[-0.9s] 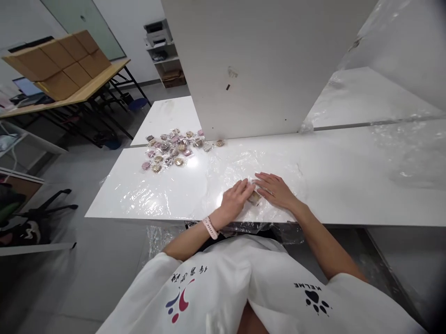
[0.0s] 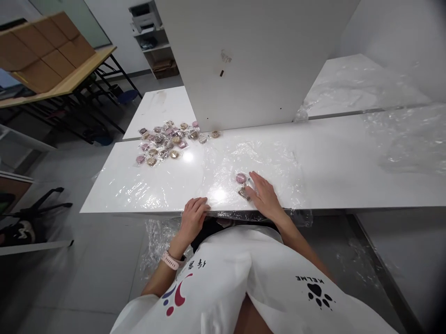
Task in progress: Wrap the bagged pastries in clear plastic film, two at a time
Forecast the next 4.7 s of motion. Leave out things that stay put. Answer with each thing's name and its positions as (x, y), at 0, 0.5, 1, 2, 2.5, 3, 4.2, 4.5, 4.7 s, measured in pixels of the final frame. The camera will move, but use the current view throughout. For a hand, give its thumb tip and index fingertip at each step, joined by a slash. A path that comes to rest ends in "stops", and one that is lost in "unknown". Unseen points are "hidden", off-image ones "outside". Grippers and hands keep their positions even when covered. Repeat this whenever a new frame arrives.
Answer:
bagged square brown pastry: (245, 193) (245, 190) (245, 190) (257, 181) (257, 181) (261, 181) hidden hidden hidden
left hand: (204, 209)/(210, 208) (210, 169)/(216, 169) (256, 167)/(263, 163) (233, 171)/(232, 168) (233, 172)/(230, 173) (261, 203)/(260, 180) (249, 193)/(255, 178) (241, 184)/(252, 181) (245, 179)/(252, 174)
right hand: (246, 189)/(247, 173) (255, 176)/(248, 169) (241, 217)/(233, 204) (266, 174)/(267, 173) (265, 176)/(264, 179) (302, 191)/(309, 189) (250, 190)/(243, 187) (260, 196)/(251, 188) (266, 182)/(256, 181)

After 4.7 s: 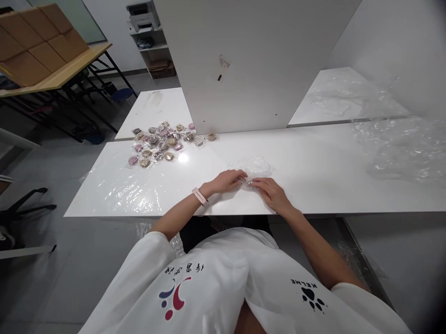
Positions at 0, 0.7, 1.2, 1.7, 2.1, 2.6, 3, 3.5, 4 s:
clear plastic film sheet: (251, 175) (248, 174) (238, 167) (330, 108) (300, 125) stops
clear plastic film sheet: hidden hidden hidden hidden hidden (371, 163) (294, 197) (277, 186) (242, 189)
left hand: (241, 183)/(247, 179) (243, 179)/(242, 176) (234, 160)/(234, 154) (232, 157)/(233, 154) (232, 157)/(233, 153) (231, 158)/(233, 154) (263, 194)/(265, 181) (241, 170)/(239, 160) (189, 188)/(192, 193)
right hand: (261, 187)/(252, 186) (255, 179)/(253, 175) (241, 176)/(237, 166) (322, 118)/(322, 113) (315, 122)/(327, 111) (297, 176)/(304, 170) (286, 186)/(274, 175) (308, 155)/(311, 148) (338, 155)/(340, 151)

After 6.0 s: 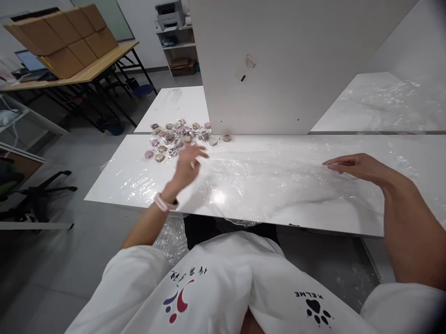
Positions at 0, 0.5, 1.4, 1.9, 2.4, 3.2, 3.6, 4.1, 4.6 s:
clear plastic film sheet: (258, 186) (246, 192) (235, 185) (235, 185) (235, 185) (235, 185) (243, 187) (247, 176) (244, 178)
bagged golden pastries: hidden hidden hidden (195, 140) (182, 124) (236, 192) (236, 192) (240, 190) (241, 193)
left hand: (200, 161)/(208, 162) (228, 212)/(225, 209) (194, 142)/(187, 130) (199, 149)/(199, 143) (190, 129)/(189, 122) (210, 209)/(221, 192) (219, 196)/(219, 198) (237, 203)/(246, 187) (238, 197)/(237, 193)
right hand: (341, 142)/(340, 149) (294, 156)/(296, 159) (246, 179)/(243, 169) (246, 178)/(243, 169) (246, 178)/(243, 168) (256, 210)/(252, 192) (241, 214)/(238, 215) (263, 180)/(263, 175) (253, 196)/(248, 193)

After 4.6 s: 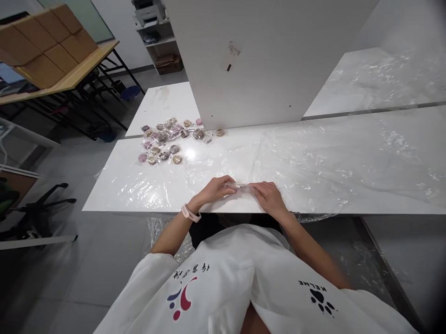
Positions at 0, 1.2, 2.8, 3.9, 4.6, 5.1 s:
clear plastic film sheet: (240, 172) (235, 172) (216, 167) (254, 162) (242, 167) (242, 171)
left hand: (236, 191)/(235, 187) (237, 178)/(240, 166) (244, 172)/(244, 175) (246, 172)/(251, 169) (244, 185)/(246, 183) (238, 187)/(240, 173)
right hand: (251, 188)/(246, 186) (246, 169)/(246, 170) (220, 165)/(216, 157) (245, 184)/(238, 181) (245, 186)/(230, 168) (244, 183)/(236, 177)

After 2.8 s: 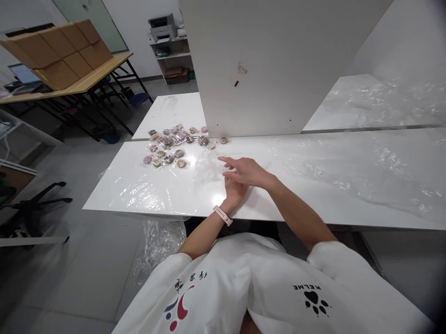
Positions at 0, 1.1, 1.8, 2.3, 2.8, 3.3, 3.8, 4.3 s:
clear plastic film sheet: (220, 172) (256, 169) (244, 174) (244, 177) (247, 174) (243, 168) (278, 164) (330, 108)
left hand: (246, 178)/(246, 181) (249, 178)/(253, 176) (246, 191)/(248, 189) (240, 192)/(242, 179) (248, 170)/(242, 167) (235, 163)/(230, 157) (267, 165)/(264, 163) (259, 169)/(264, 168)
right hand: (225, 169)/(221, 161) (246, 190)/(240, 186) (246, 192)/(233, 174) (246, 189)/(239, 182) (256, 169)/(252, 169) (249, 169)/(252, 173) (277, 167)/(279, 173) (323, 106)/(327, 97)

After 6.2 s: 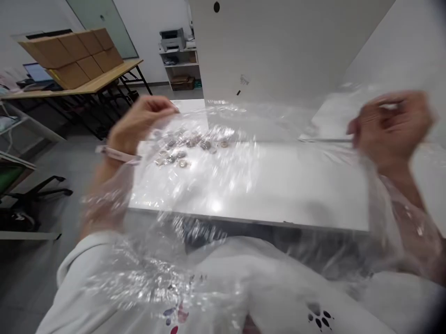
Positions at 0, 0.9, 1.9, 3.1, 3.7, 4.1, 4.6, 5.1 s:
clear plastic film sheet: (244, 190) (277, 187) (261, 191) (262, 181) (262, 181) (261, 181) (255, 180) (255, 178)
bagged round brown pastry: hidden hidden hidden hidden (249, 184) (255, 188) (251, 195) (251, 193)
left hand: (158, 115)/(170, 122) (254, 215)/(256, 210) (241, 210)/(236, 193) (233, 169)/(243, 167) (228, 212)/(230, 201) (222, 205)/(223, 206) (213, 190)/(211, 195) (236, 201)/(243, 198)
right hand: (347, 116)/(350, 111) (306, 158)/(305, 157) (258, 171)/(255, 162) (239, 159)/(237, 152) (246, 188)/(242, 181) (261, 207)/(257, 194) (270, 193)/(270, 200) (262, 192)/(257, 188)

